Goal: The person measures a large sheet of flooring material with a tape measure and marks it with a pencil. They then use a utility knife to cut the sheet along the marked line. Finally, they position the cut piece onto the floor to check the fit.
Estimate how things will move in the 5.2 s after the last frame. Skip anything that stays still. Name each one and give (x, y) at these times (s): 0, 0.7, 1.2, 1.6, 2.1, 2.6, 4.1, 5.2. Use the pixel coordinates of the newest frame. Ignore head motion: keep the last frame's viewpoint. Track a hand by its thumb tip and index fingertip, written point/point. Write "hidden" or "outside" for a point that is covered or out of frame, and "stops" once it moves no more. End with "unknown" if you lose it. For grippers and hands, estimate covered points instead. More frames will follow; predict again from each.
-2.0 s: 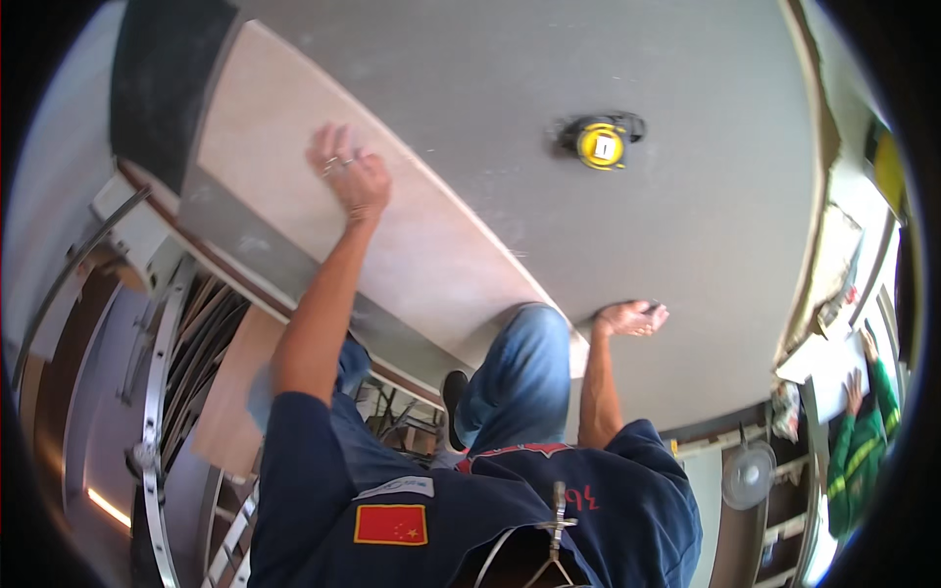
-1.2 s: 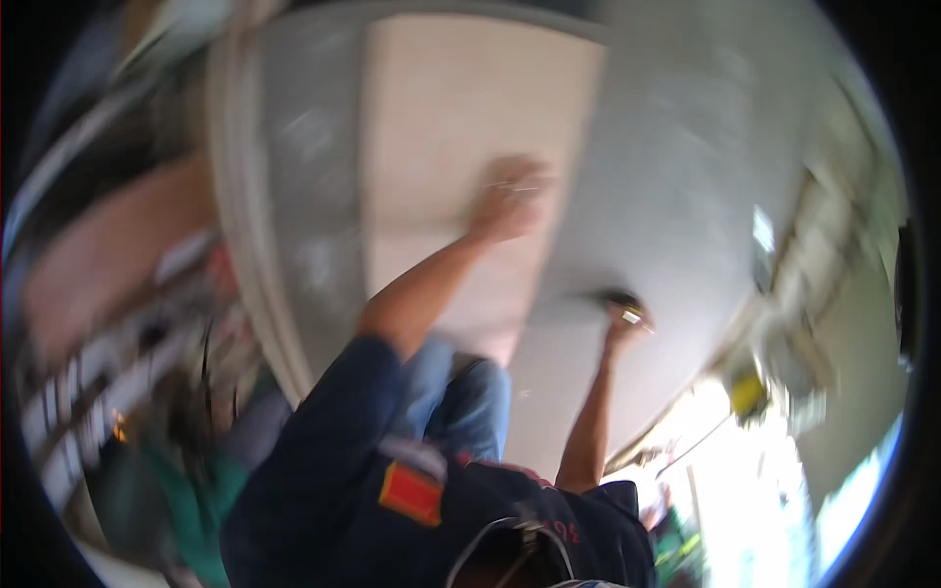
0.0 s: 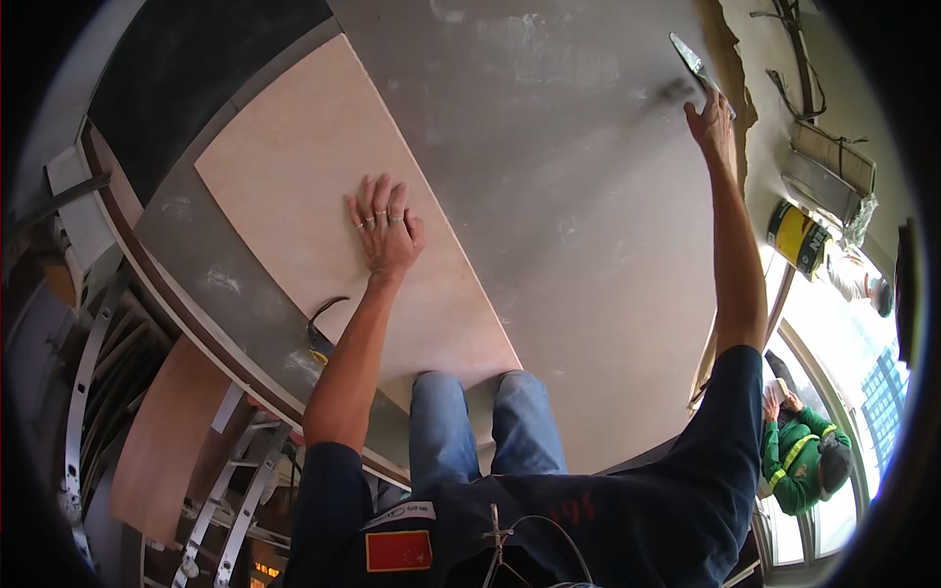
knife with dark handle: (701, 75) (701, 70) (472, 191) (449, 189) (501, 298) (539, 384) (550, 382) (537, 379)
left hand: (406, 213)/(402, 185) (404, 210)/(401, 181) (404, 201)/(402, 176) (450, 258)/(433, 226) (475, 324)/(462, 276) stops
right hand: (685, 101)/(699, 80) (700, 82)/(710, 74) (478, 200)/(487, 186) (450, 183)/(455, 156) (503, 304)/(513, 286) (539, 380)/(545, 373) (546, 380)/(551, 371) (533, 378)/(540, 369)

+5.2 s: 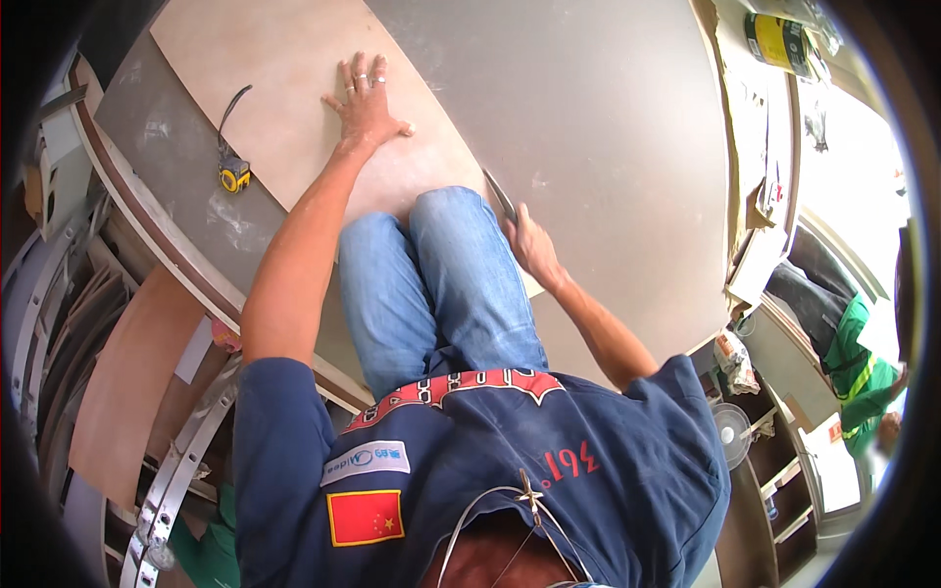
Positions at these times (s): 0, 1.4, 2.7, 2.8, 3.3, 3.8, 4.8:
knife with dark handle: (506, 203) (516, 219) (518, 222) (520, 220) (416, 37) (384, 6) outside
right hand: (505, 216)/(514, 206) (519, 233)/(529, 229) (519, 235)/(527, 225) (526, 238)/(534, 229) (417, 51)/(433, 47) (393, 26)/(407, 18) outside

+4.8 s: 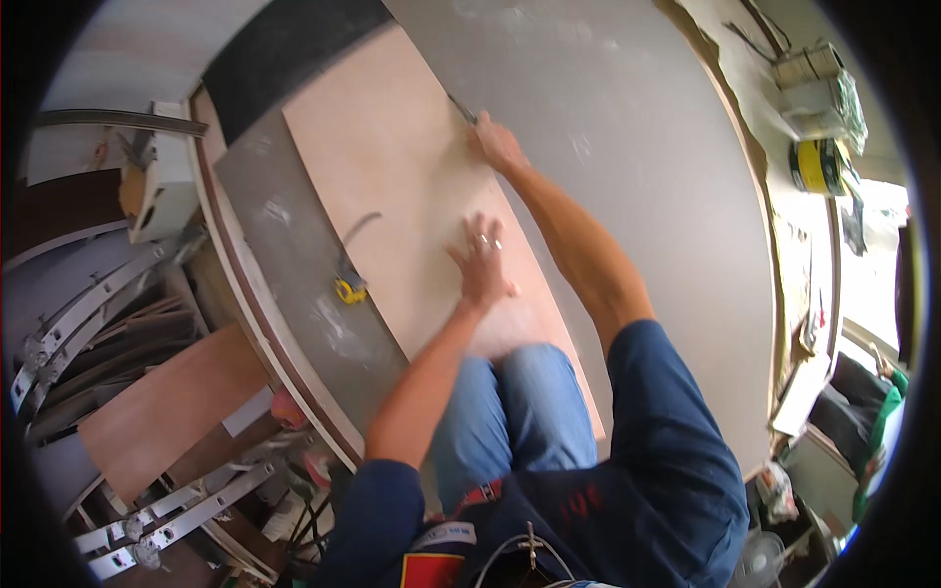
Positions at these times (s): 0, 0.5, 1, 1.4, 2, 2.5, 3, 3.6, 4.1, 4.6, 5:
knife with dark handle: (469, 116) (568, 329) (587, 315) (476, 111) (582, 353) (535, 215) (568, 289) (596, 364) (485, 135) (514, 219) (593, 381)
right hand: (468, 134)/(480, 130) (568, 341)/(579, 330) (582, 322)/(593, 313) (477, 128)/(489, 124) (581, 362)/(592, 360) (532, 229)/(543, 226) (475, 136)/(481, 130) (592, 370)/(599, 363) (481, 156)/(493, 157) (520, 244)/(529, 234) (593, 393)/(601, 388)

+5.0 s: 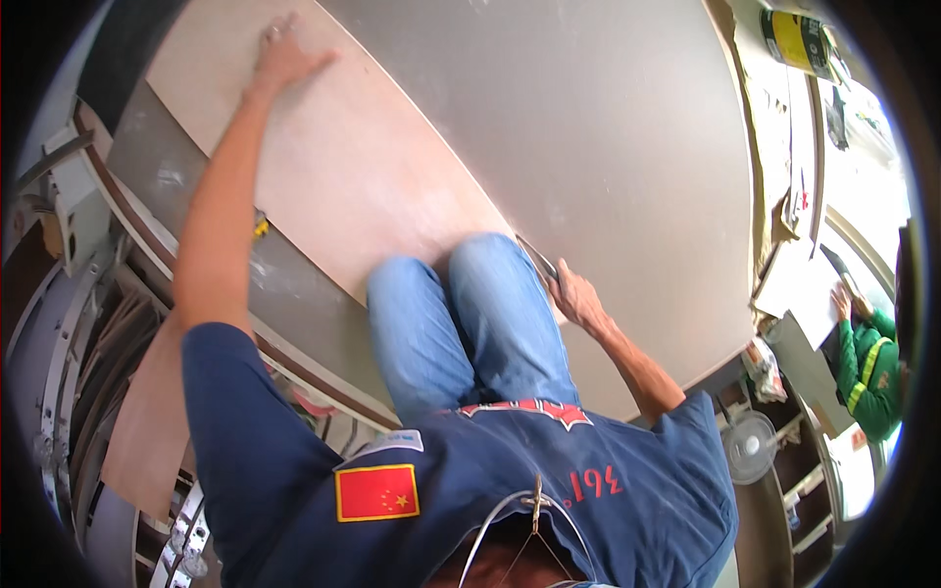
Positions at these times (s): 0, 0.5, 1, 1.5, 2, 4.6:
knife with dark handle: (545, 266) (349, 14) (476, 169) (451, 203) (413, 182) (413, 182)
right hand: (549, 278)/(558, 271) (359, 31)/(373, 23) (486, 189)/(494, 173) (464, 226)/(462, 207) outside unknown

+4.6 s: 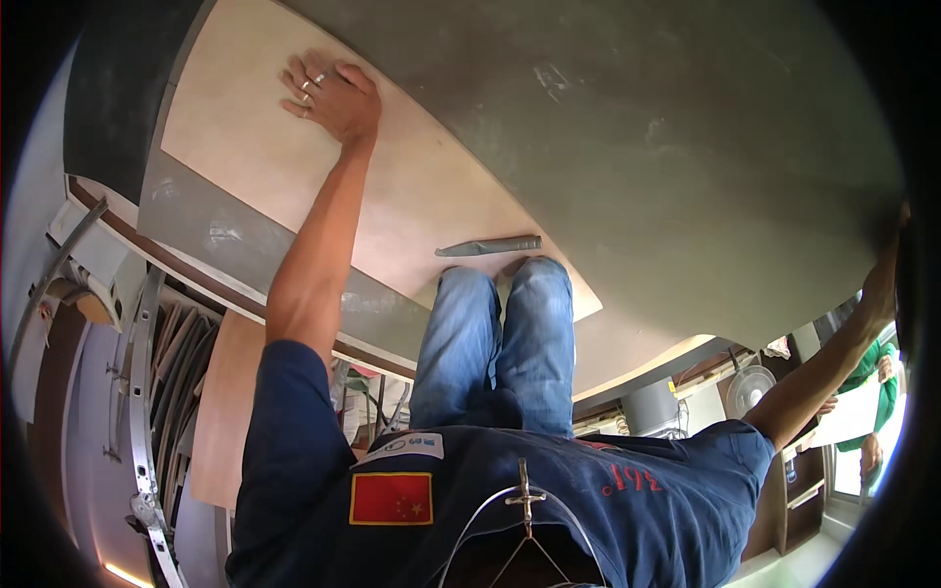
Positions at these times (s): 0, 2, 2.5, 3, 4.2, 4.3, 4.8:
knife with dark handle: (490, 245) (490, 245) (490, 245) (490, 245) (456, 125) (415, 85) (347, 44)
large gray laminate sheet: hidden hidden hidden (600, 142) (639, 216) stops
left hand: (344, 65)/(311, 53) (342, 65)/(308, 54) (342, 66)/(310, 54) (342, 65)/(310, 53) (355, 103)/(332, 81) stops

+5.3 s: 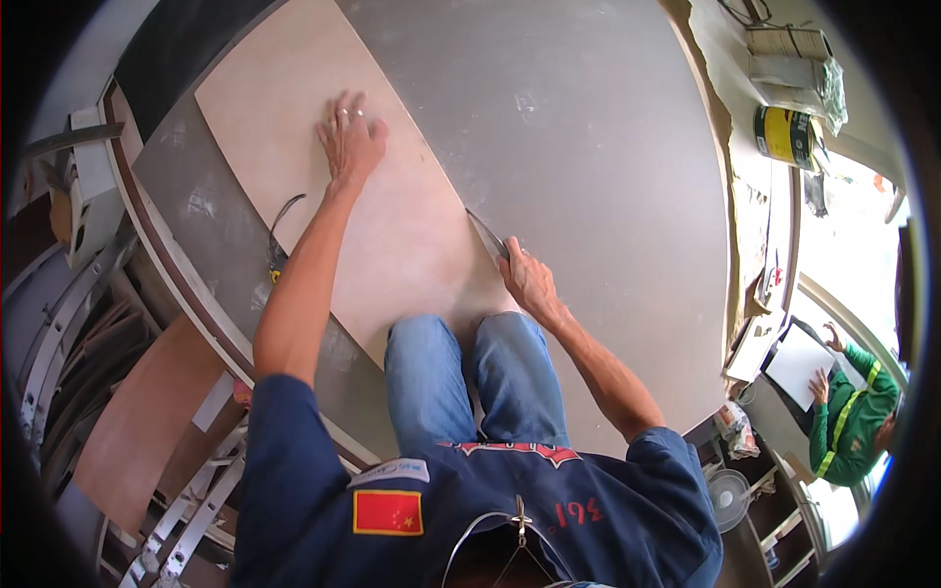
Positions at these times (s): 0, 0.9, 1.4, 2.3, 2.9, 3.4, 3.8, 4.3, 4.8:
knife with dark handle: (496, 241) (506, 271) (430, 98) (514, 246) (439, 148) (513, 245) (400, 58) (534, 321) (407, 79)
left hand: (387, 125)/(367, 95) (413, 187)/(385, 117) (416, 192)/(387, 120) (413, 192)/(384, 119) (414, 190)/(386, 118) (413, 188)/(385, 117) (422, 188)/(397, 115) (412, 187)/(386, 114) (412, 194)/(387, 120)
right hand: (501, 257)/(511, 247) (512, 290)/(519, 276) (429, 112)/(440, 106) (513, 261)/(522, 253) (448, 172)/(453, 156) (511, 259)/(520, 251) (397, 80)/(410, 64) (538, 334)/(545, 325) (411, 94)/(415, 84)

